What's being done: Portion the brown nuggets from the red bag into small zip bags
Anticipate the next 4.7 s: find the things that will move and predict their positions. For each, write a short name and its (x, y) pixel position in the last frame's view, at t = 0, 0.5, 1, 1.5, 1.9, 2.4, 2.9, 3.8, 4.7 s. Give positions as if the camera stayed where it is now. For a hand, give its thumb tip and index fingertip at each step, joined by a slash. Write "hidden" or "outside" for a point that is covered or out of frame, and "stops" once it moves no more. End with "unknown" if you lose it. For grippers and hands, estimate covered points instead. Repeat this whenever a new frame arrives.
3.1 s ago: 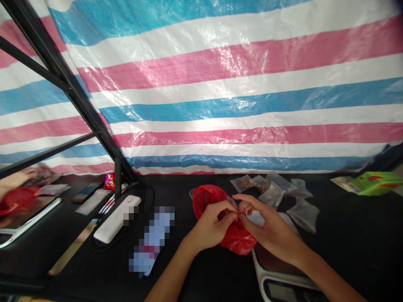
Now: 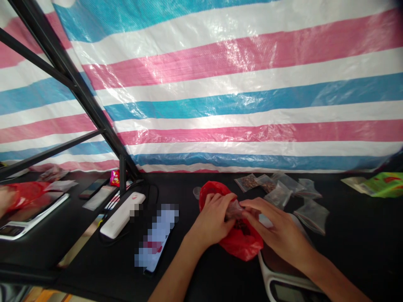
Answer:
red plastic bag of brown nuggets: (234, 230) (233, 230) (232, 228) (232, 224) (233, 225) (234, 222) (233, 222) (231, 224) (233, 226)
small clear zip bag: (234, 210) (234, 209) (234, 208) (235, 205) (235, 202) (272, 189) (266, 185) stops
small clear zip bag: (247, 182) (247, 182) (247, 182) (247, 182) (247, 182) (247, 182) (247, 182) (246, 177) (236, 194)
left hand: (234, 219)/(239, 199) (233, 217)/(239, 194) (236, 216)/(239, 193) (231, 209)/(240, 194) (233, 211)/(237, 191) (228, 202)/(234, 191) (230, 205)/(239, 198) (233, 208)/(243, 207) (240, 203)/(240, 202)
right hand: (246, 215)/(238, 205) (248, 215)/(239, 207) (250, 213)/(243, 208) (251, 214)/(242, 208) (254, 211)/(247, 207) (283, 186)/(276, 183) (274, 186)/(265, 185) (249, 182)/(248, 182) (248, 207)/(239, 201)

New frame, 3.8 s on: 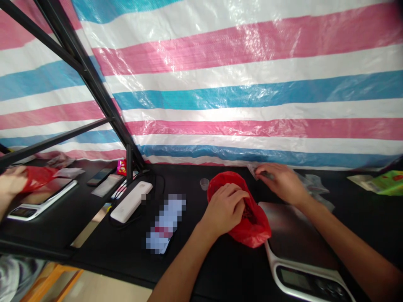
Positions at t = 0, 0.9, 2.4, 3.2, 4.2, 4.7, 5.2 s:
small clear zip bag: (255, 171) (248, 185) (248, 193) (238, 192) (242, 194) (242, 192) (243, 190)
left hand: (243, 199)/(253, 199) (251, 194)/(250, 194) (249, 200)/(249, 206) (231, 193)/(230, 196) (247, 209)/(243, 187) (246, 208)/(242, 183) (245, 206)/(241, 180)
right hand: (258, 176)/(257, 176) (259, 198)/(250, 192) (258, 200)/(261, 208) (253, 195)/(248, 179) (258, 198)/(251, 189) (262, 196)/(258, 185) (264, 195)/(261, 189)

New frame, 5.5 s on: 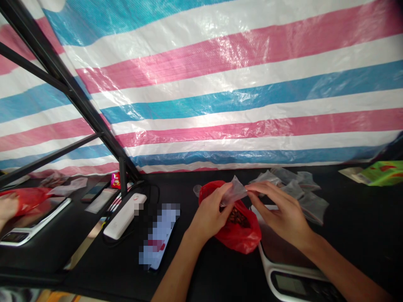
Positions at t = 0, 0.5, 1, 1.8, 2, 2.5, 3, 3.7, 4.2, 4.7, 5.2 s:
red plastic bag of brown nuggets: (234, 221) (231, 217) (225, 214) (229, 209) (231, 209) (221, 222) (217, 222) (221, 224) (220, 223) (218, 213) (223, 222)
small clear zip bag: (234, 191) (251, 182) (249, 183) (249, 183) (249, 183) (249, 183) (249, 183) (249, 183) (249, 183) (249, 183) (252, 183)
left hand: (233, 205)/(232, 184) (207, 193)/(218, 187) (200, 207)/(214, 204) (207, 215)/(219, 206) (207, 209)/(217, 206) (212, 258)/(233, 249) (192, 228)/(195, 207) (195, 222)/(196, 212) (217, 255)/(226, 234) (230, 240)/(240, 231) (238, 187)/(244, 192)
right hand: (252, 196)/(246, 189) (261, 180)/(258, 175) (238, 240)/(230, 234) (245, 206)/(236, 205) (247, 210)/(237, 204) (254, 215)/(243, 221) (238, 229)/(240, 222) (243, 218)/(238, 219) (245, 220)/(240, 227) (265, 185)/(257, 184) (267, 183)/(259, 181)

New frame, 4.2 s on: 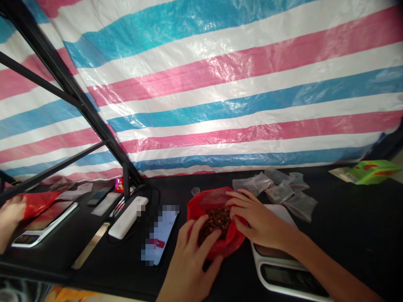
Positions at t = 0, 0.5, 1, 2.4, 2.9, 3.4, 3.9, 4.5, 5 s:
red plastic bag of brown nuggets: (215, 221) (215, 213) (216, 219) (210, 219) (209, 223) (215, 204) (221, 206) stops
small clear zip bag: (242, 185) (242, 185) (245, 184) (187, 184) (194, 192) (198, 190) (202, 193) (198, 189) (211, 192)
small clear plastic cup: (196, 192) (196, 192) hidden hidden (204, 203) (226, 197) (225, 200) (220, 198) (220, 179)
left hand: (212, 250)/(220, 230) (225, 237)/(234, 228) (229, 187)/(236, 191) (195, 181)/(194, 182) (200, 196)/(196, 197) (202, 189)/(202, 189) (208, 196)/(205, 195) (203, 189)/(200, 186) (218, 196)/(214, 187)
right hand: (238, 218)/(233, 224) (256, 185)/(249, 184) (259, 184)/(252, 182) (197, 190)/(193, 190) (208, 211)/(197, 194) (232, 201)/(222, 200) (229, 204)/(220, 202) (218, 202)/(214, 201) (224, 184)/(218, 180)

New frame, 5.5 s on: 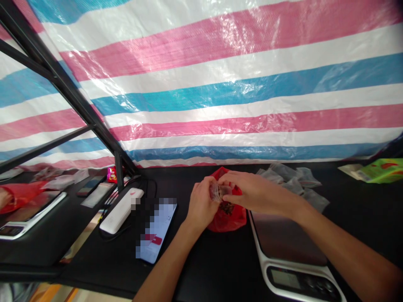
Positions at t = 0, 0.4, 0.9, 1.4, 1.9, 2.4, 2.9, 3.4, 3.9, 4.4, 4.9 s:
small clear zip bag: (215, 190) (214, 192) (206, 183) (205, 188) (205, 187) (206, 187) (204, 186) (206, 185) (209, 190) (207, 187) (206, 190)
small clear plastic cup: (225, 190) (219, 190) (222, 177) (229, 189) (229, 188) (227, 193) (225, 194) (221, 182) (214, 188) (217, 178) (230, 188)
left hand: (219, 195)/(218, 186) (221, 193)/(217, 181) (211, 181)/(208, 177) (214, 189)/(207, 188) (212, 189)/(209, 189) (212, 189)/(210, 189) (212, 187)/(211, 186) (213, 184)/(210, 183) (218, 192)/(215, 187) (215, 186)/(211, 185) (213, 192)/(210, 181)
right hand: (225, 197)/(220, 192) (225, 192)/(211, 193) (229, 180)/(216, 173) (233, 192)/(233, 189) (237, 191)/(227, 185) (232, 197)/(226, 193) (228, 198)/(225, 194) (228, 186)/(221, 180) (220, 189)/(212, 188) (224, 181)/(216, 177) (239, 188)/(231, 184)

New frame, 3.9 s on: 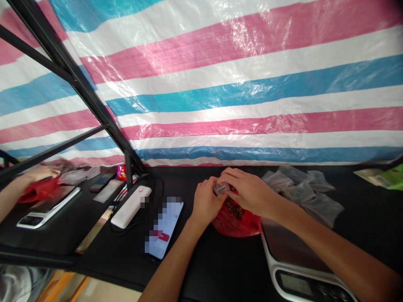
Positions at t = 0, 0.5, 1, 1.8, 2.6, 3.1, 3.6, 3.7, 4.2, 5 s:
red plastic bag of brown nuggets: (236, 212) (236, 212) (236, 211) (236, 215) (233, 223) (233, 212) (234, 209) (234, 209) (237, 211) (234, 207)
small clear zip bag: (216, 190) (214, 187) (213, 190) (212, 190) (209, 186) (210, 187) (206, 184) (204, 185) (219, 197) (214, 209)
small clear plastic cup: (222, 188) (224, 178) (237, 189) (232, 193) (231, 210) hidden hidden hidden hidden hidden
left hand: (224, 192)/(222, 187) (222, 186)/(218, 185) (219, 192)/(216, 182) (223, 192)/(223, 190) (215, 188)/(216, 185) (216, 188)/(217, 182) (212, 183)/(215, 180) (210, 182)/(213, 179) (230, 197)/(233, 194) (216, 221)/(222, 214)
right hand: (227, 189)/(220, 188) (231, 181)/(224, 177) (246, 189)/(237, 185) (239, 194)/(233, 192) (243, 214)/(231, 214) (250, 197)/(242, 194) unknown

